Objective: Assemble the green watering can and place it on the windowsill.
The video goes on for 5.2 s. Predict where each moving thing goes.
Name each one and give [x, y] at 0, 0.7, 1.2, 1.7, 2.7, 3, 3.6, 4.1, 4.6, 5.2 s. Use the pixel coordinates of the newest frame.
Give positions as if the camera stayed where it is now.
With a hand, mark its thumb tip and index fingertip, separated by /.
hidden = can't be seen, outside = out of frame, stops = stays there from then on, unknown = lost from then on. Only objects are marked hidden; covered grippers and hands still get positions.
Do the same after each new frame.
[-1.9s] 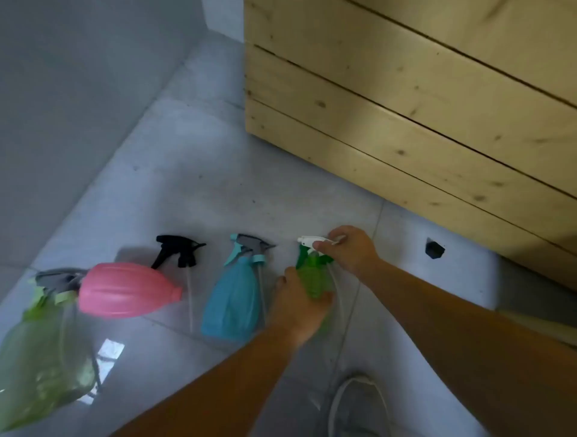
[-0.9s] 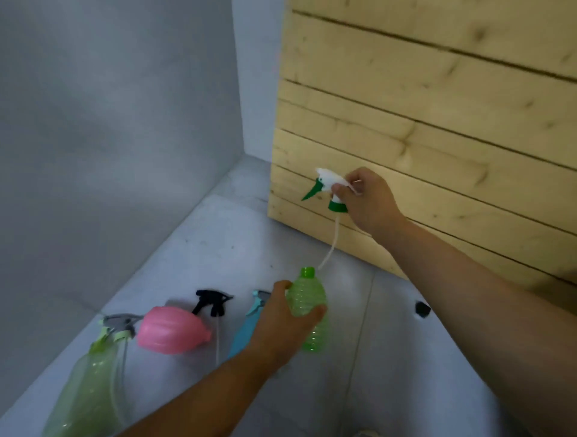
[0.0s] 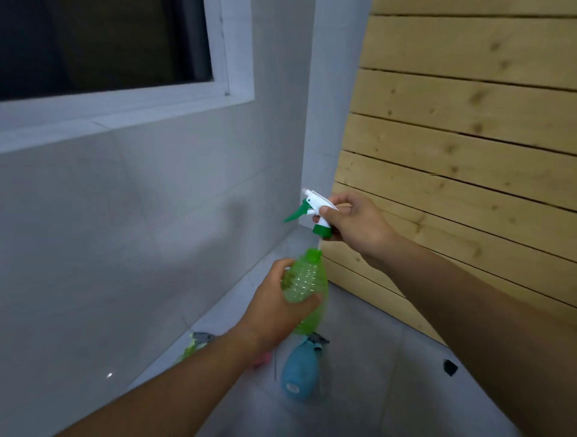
green ribbed bottle: [307, 292] [254, 277] [251, 280] [253, 280] [257, 273] [254, 264] [243, 216] [215, 95] [204, 79] [199, 79]
white and green spray head: [316, 207] [266, 195] [274, 197] [276, 196] [266, 188] [266, 185] [223, 127] [193, 3] [190, 7] [181, 15]
left hand: [322, 297]/[305, 270] [263, 278]/[257, 245] [260, 274]/[263, 243] [263, 274]/[264, 241] [265, 268]/[264, 238] [268, 270]/[258, 228] [224, 206]/[231, 183] [211, 85]/[200, 70] [198, 70]/[194, 62] [194, 73]/[183, 61]
right hand: [320, 207]/[325, 209] [267, 219]/[269, 200] [259, 216]/[264, 208] [269, 225]/[264, 209] [271, 220]/[267, 206] [266, 218]/[264, 210] [250, 203]/[246, 186] [219, 80]/[226, 80] [210, 68]/[214, 65] [203, 72]/[208, 67]

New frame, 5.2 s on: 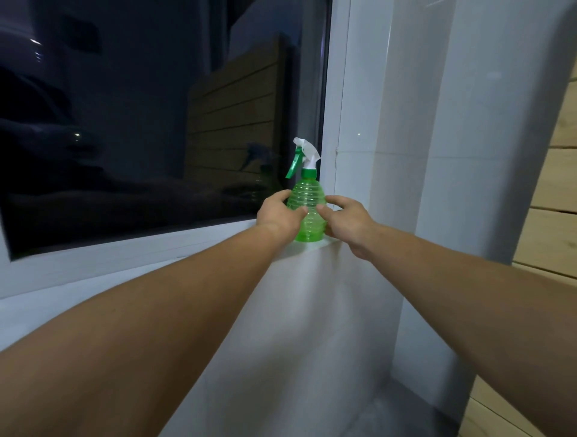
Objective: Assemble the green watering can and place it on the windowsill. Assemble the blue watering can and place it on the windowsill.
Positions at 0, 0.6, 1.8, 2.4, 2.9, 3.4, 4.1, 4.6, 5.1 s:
left hand: [307, 209]/[295, 194] [307, 212]/[280, 201] outside outside outside outside unknown
right hand: [317, 207]/[321, 200] [336, 225]/[345, 217] outside outside outside outside outside outside outside

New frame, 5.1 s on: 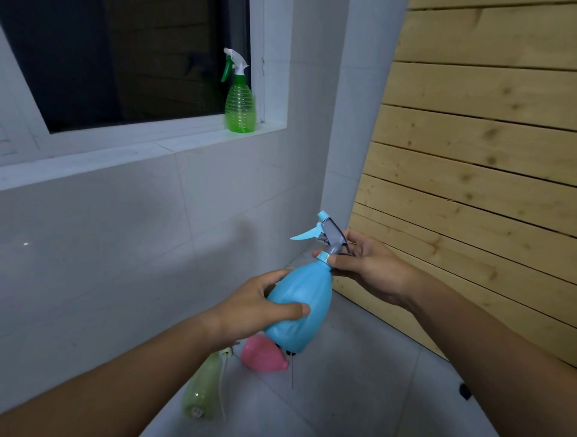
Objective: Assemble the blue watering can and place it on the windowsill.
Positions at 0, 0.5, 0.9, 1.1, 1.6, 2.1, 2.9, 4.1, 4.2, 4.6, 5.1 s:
blue bottle: [300, 306] [302, 304] [308, 298] [307, 301] [310, 306] [305, 308] [302, 306] [246, 184] [233, 153] [206, 99] [204, 111]
gray and blue spray head: [330, 232] [327, 235] [324, 228] [324, 230] [318, 232] [313, 233] [310, 226] [241, 118] [229, 88] [199, 40] [196, 59]
left hand: [308, 311]/[310, 277] [314, 309]/[307, 275] [324, 286]/[310, 272] [311, 292]/[311, 276] [313, 282]/[318, 285] [323, 286]/[313, 282] [317, 275]/[319, 277] [229, 179]/[234, 157] [217, 149]/[215, 133] [191, 92]/[195, 88] [190, 105]/[189, 99]
right hand: [324, 259]/[321, 240] [321, 255]/[318, 243] [321, 246]/[314, 242] [322, 248]/[316, 247] [318, 247]/[311, 248] [316, 247]/[308, 247] [315, 242]/[305, 238] [253, 187]/[256, 166] [240, 157]/[245, 138] [210, 98]/[221, 83] [208, 113]/[216, 97]

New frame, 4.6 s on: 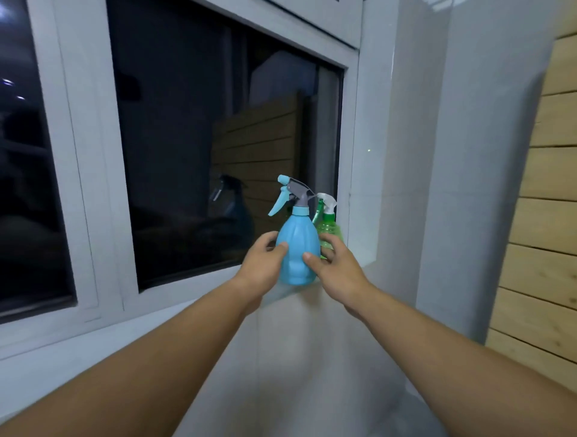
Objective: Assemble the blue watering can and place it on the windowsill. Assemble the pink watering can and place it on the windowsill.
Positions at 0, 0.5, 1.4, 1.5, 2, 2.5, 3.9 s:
gray and blue spray head: [296, 191] [289, 204] [283, 204] stops
left hand: [284, 244]/[287, 238] [279, 253]/[278, 243] [281, 260]/[272, 256] [302, 282]/[300, 282] outside outside outside
right hand: [304, 252]/[315, 233] [297, 261]/[306, 241] [331, 289]/[341, 275] [349, 311]/[356, 298] outside outside outside

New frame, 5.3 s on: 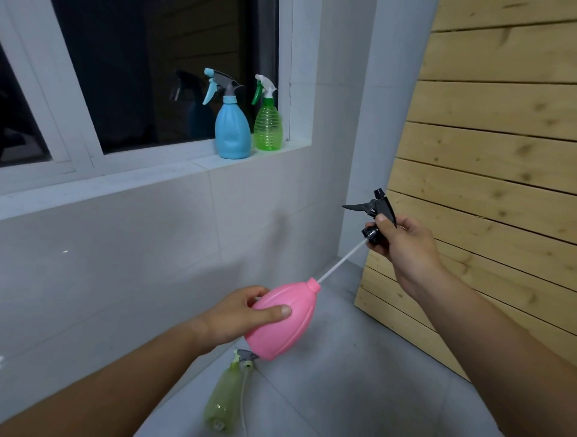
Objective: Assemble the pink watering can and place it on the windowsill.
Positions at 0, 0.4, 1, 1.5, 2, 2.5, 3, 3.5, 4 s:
pink bottle: [282, 319] [291, 311] [284, 306] [297, 305] [299, 310] [298, 317] stops
black spray head: [380, 211] [334, 238] [326, 241] [330, 238] [322, 239] [316, 245] [314, 242] [315, 242] [311, 238]
left hand: [288, 309]/[283, 302] [294, 296]/[292, 294] [286, 278]/[291, 288] [291, 293]/[297, 286] [307, 290]/[301, 288] [314, 295]/[301, 295] [322, 310]/[301, 288] [318, 299]/[303, 290] [307, 292]/[307, 287]
right hand: [381, 216]/[377, 218] [333, 245]/[332, 244] [318, 270]/[316, 250] [323, 261]/[322, 255] [316, 260]/[318, 258] [311, 263]/[312, 261] [309, 265]/[310, 261] [310, 264]/[310, 260] [313, 259]/[309, 255]

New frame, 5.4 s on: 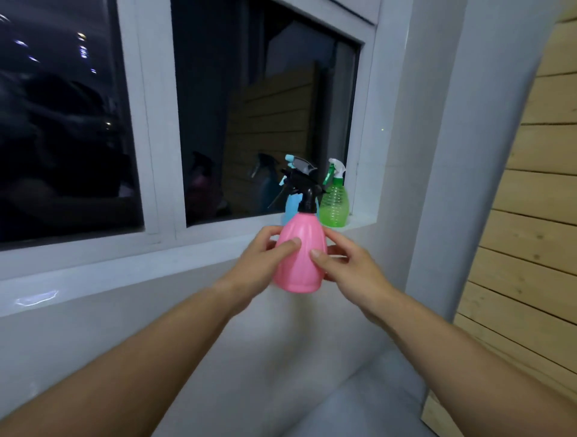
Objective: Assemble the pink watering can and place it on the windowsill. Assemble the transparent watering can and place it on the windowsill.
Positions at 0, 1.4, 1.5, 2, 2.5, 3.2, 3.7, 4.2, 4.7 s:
pink bottle: [300, 254] [256, 216] stops
black spray head: [303, 187] [253, 165] stops
gray and pale green spray head: outside outside outside outside outside outside outside [365, 382] [493, 309]
left hand: [297, 239]/[294, 233] [252, 207]/[230, 197] [249, 208]/[226, 200] [286, 322]/[277, 323] outside outside outside outside outside/[338, 429]
right hand: [311, 251]/[317, 224] [264, 213]/[280, 192] [270, 212]/[285, 194] [321, 322]/[322, 317] outside outside outside [363, 393]/[366, 393] [490, 318]/[495, 321]

